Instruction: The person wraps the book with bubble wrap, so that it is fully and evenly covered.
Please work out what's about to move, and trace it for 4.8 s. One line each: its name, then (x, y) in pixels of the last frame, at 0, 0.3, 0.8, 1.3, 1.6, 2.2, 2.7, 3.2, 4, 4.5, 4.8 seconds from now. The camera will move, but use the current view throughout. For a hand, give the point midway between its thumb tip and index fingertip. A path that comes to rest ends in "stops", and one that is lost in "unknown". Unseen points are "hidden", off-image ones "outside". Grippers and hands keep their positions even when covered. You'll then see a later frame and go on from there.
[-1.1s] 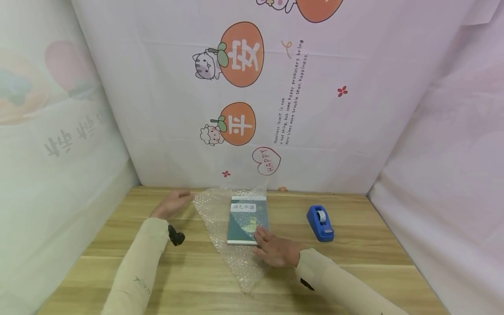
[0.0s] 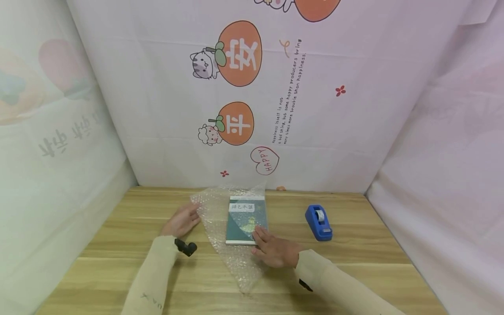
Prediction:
clear bubble wrap sheet: (233, 231) (234, 231) (235, 231) (237, 231) (239, 231) (243, 231) stops
left hand: (206, 204) (210, 208) (216, 210) (218, 206) (222, 204) (233, 203) (239, 205) (242, 208) (245, 219) stops

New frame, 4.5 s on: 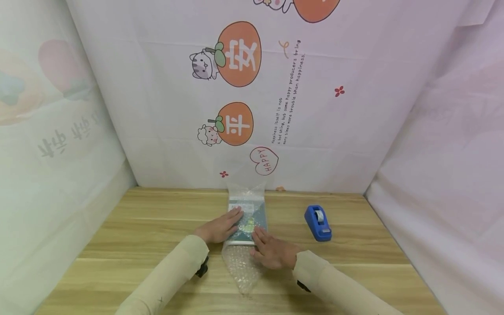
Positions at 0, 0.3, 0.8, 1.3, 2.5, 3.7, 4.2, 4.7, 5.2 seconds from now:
left hand: (245, 220) (245, 221) (248, 221) (248, 221) (248, 222) (247, 221) (247, 224) (244, 243) (246, 267)

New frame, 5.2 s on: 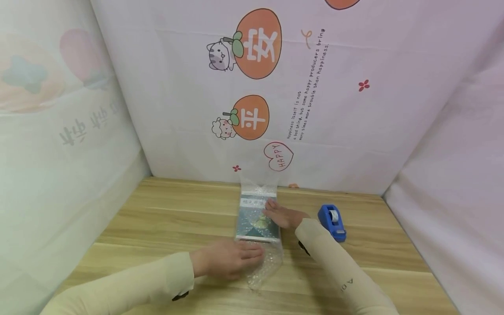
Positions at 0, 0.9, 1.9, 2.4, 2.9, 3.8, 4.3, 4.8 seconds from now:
clear bubble wrap sheet: (259, 229) (258, 227) (259, 215) stops
left hand: (258, 264) (261, 268) (261, 238) (261, 220) (261, 210) (261, 213) (261, 214) (257, 208)
right hand: (270, 206) (270, 205) (271, 202) (273, 201) (272, 202) (267, 215) (268, 219) unknown

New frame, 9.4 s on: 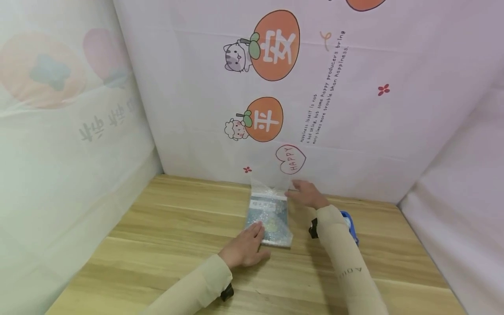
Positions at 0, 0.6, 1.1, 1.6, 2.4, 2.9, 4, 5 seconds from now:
right hand: (295, 186) (294, 187) (288, 189) (288, 183) (273, 180) (271, 185) (275, 213) (275, 221)

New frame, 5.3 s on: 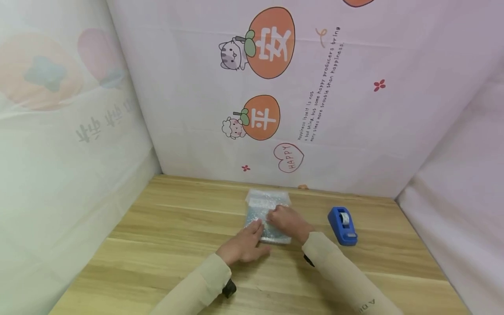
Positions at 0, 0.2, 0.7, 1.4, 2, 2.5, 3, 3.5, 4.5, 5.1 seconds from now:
left hand: (271, 236) (271, 234) (266, 221) (266, 212) (268, 217) (271, 218) unknown
right hand: (277, 220) (274, 223) (269, 229) (271, 229) (274, 229) (277, 228) (278, 227) (281, 222) (327, 216) (359, 220)

